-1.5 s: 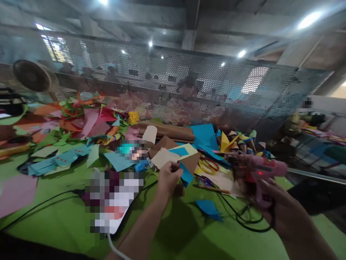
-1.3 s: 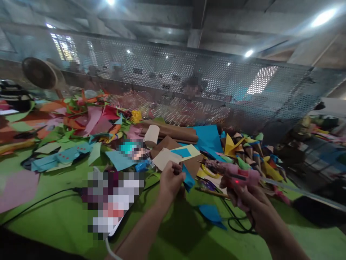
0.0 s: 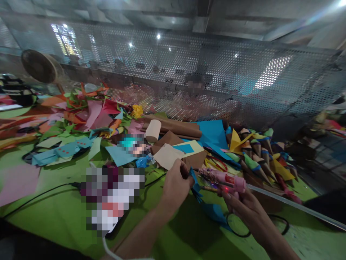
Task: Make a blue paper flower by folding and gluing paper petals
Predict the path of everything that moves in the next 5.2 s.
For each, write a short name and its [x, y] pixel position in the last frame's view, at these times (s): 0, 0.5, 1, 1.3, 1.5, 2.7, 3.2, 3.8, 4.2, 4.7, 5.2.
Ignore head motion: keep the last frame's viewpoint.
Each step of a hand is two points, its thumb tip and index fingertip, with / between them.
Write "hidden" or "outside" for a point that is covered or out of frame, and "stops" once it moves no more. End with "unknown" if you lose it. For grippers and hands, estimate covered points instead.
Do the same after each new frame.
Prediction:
folded blue paper petal: [196, 183] [195, 182] [195, 181] [195, 181] [195, 182] [195, 180] [192, 178] [191, 175] [192, 176] [189, 173] [186, 169]
left hand: [188, 179]/[185, 175] [187, 177]/[185, 173] [186, 174]/[185, 172] [187, 177]/[187, 174] [189, 179]/[188, 176] [188, 178]/[188, 175] [184, 170]/[183, 169] [185, 166]/[181, 166] [186, 167]/[183, 168] [183, 164]/[179, 165] [180, 162]/[176, 163]
right hand: [222, 189]/[222, 195] [222, 191]/[220, 194] [222, 191]/[222, 196] [223, 189]/[226, 198] [224, 189]/[225, 197] [223, 191]/[219, 194] [222, 191]/[225, 200] [222, 191]/[229, 201] stops

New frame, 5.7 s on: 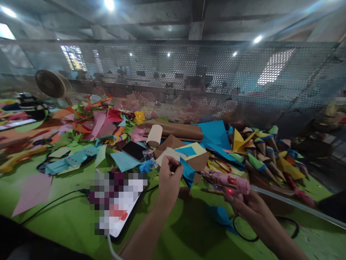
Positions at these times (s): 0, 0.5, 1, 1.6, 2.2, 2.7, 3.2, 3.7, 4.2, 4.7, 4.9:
pink hot glue gun: [231, 184] [231, 184] [232, 184] [230, 185] [232, 184] [231, 184] [237, 183] outside outside outside outside
folded blue paper petal: [188, 172] [192, 177] [196, 180] [197, 183] [192, 177] [189, 173] [185, 168] [185, 170] [185, 170] [189, 170] [192, 172]
left hand: [181, 165]/[176, 166] [186, 169]/[181, 169] [189, 173]/[187, 174] [191, 177]/[188, 175] [187, 168]/[182, 169] [183, 166]/[177, 166] [180, 162]/[172, 163] [183, 164]/[173, 160] [184, 165]/[177, 159] [186, 166]/[179, 164] [187, 167]/[181, 166]
right hand: [225, 192]/[232, 203] [225, 192]/[229, 201] [226, 192]/[234, 203] [226, 192]/[232, 203] [226, 192]/[230, 201] [225, 192]/[232, 203] [231, 191]/[234, 200] outside outside [228, 214]/[223, 204] [225, 213]/[227, 212]

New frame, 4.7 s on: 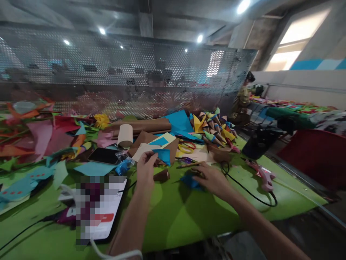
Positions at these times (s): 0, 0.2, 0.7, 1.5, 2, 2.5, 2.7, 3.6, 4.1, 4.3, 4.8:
folded blue paper petal: [163, 156] [166, 156] [172, 159] stops
folded blue paper flower piece: [190, 181] [191, 183] [176, 159] [178, 160] [179, 160] [180, 160] [180, 160] [179, 161] [181, 162] stops
left hand: [160, 153]/[154, 154] [161, 153]/[156, 155] [166, 156]/[162, 159] [169, 157]/[169, 157] [170, 157]/[169, 156] [172, 155]/[170, 156] [171, 155]/[170, 156] [171, 155]/[170, 156] [172, 156]/[171, 157] [172, 155]/[171, 155] [170, 154]/[167, 155]
right hand: [196, 177]/[193, 172] [194, 178]/[196, 176] [177, 156]/[178, 153] [179, 155]/[181, 155] [179, 154]/[181, 155] [179, 154]/[185, 155] [179, 154]/[185, 155] [178, 154]/[181, 151] [178, 154]/[180, 154] stops

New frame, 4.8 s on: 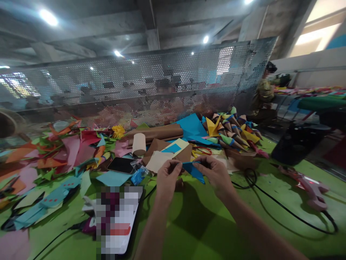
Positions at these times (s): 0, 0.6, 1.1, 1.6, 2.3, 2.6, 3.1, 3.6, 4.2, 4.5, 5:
folded blue paper flower piece: [196, 173] [196, 173] [197, 174] [197, 176] [198, 174] [197, 174] [199, 174] [199, 175] [195, 174] [192, 173] [190, 170]
right hand: [193, 164]/[194, 162] [193, 163]/[194, 163] [191, 166]/[192, 164] [190, 166]/[192, 166] [193, 164]/[193, 165] [192, 165]/[193, 164] [194, 163]/[194, 164] [193, 165]/[194, 165] [191, 168]/[193, 168] [188, 168]/[188, 167] [185, 168]/[185, 167]

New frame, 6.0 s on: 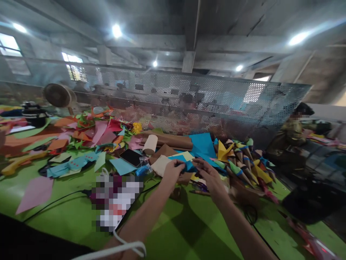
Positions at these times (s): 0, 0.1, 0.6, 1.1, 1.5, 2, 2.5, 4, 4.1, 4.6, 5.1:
folded blue paper petal: [188, 166] [189, 165] [192, 173] [194, 175] [198, 174] [197, 174] [198, 174] [196, 171] stops
folded blue paper flower piece: [191, 167] [193, 165] [194, 175] [198, 174] [202, 172] [202, 172] [201, 174] [200, 173] [199, 172] [200, 171] [201, 170]
left hand: [187, 165]/[184, 166] [188, 165]/[185, 164] [191, 173]/[190, 171] [194, 172]/[192, 172] [200, 176]/[197, 175] [200, 177]/[197, 176] [199, 178]/[196, 177] [196, 174]/[192, 175] [196, 173]/[192, 174] [196, 173]/[194, 170] [192, 167]/[190, 171]
right hand: [196, 169]/[193, 162] [197, 173]/[194, 162] [197, 172]/[197, 170] [195, 176]/[197, 175] [201, 172]/[200, 174] [201, 171]/[202, 174] [202, 170]/[202, 174] [202, 170]/[204, 174] [203, 169]/[204, 173] [198, 175]/[199, 170] [200, 172]/[202, 171]

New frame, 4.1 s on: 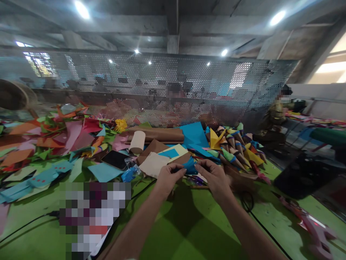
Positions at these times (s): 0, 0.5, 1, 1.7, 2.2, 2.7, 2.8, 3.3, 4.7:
folded blue paper flower piece: [192, 167] [193, 166] [194, 164] [199, 162] [196, 165] [194, 164] [193, 164] [188, 165] [188, 173]
left hand: [188, 169]/[185, 170] [189, 169]/[186, 166] [184, 164]/[183, 167] [187, 171]/[187, 168] [189, 173]/[188, 169] [188, 171]/[187, 172] [189, 171]/[187, 172] [184, 165]/[185, 167] [187, 175]/[185, 169]
right hand: [196, 164]/[197, 168] [191, 171]/[192, 165] [193, 167]/[195, 165] [196, 164]/[197, 163] [193, 166]/[195, 165] [189, 169]/[191, 171] [189, 169]/[191, 171] [194, 165]/[190, 162] [187, 175]/[188, 174]

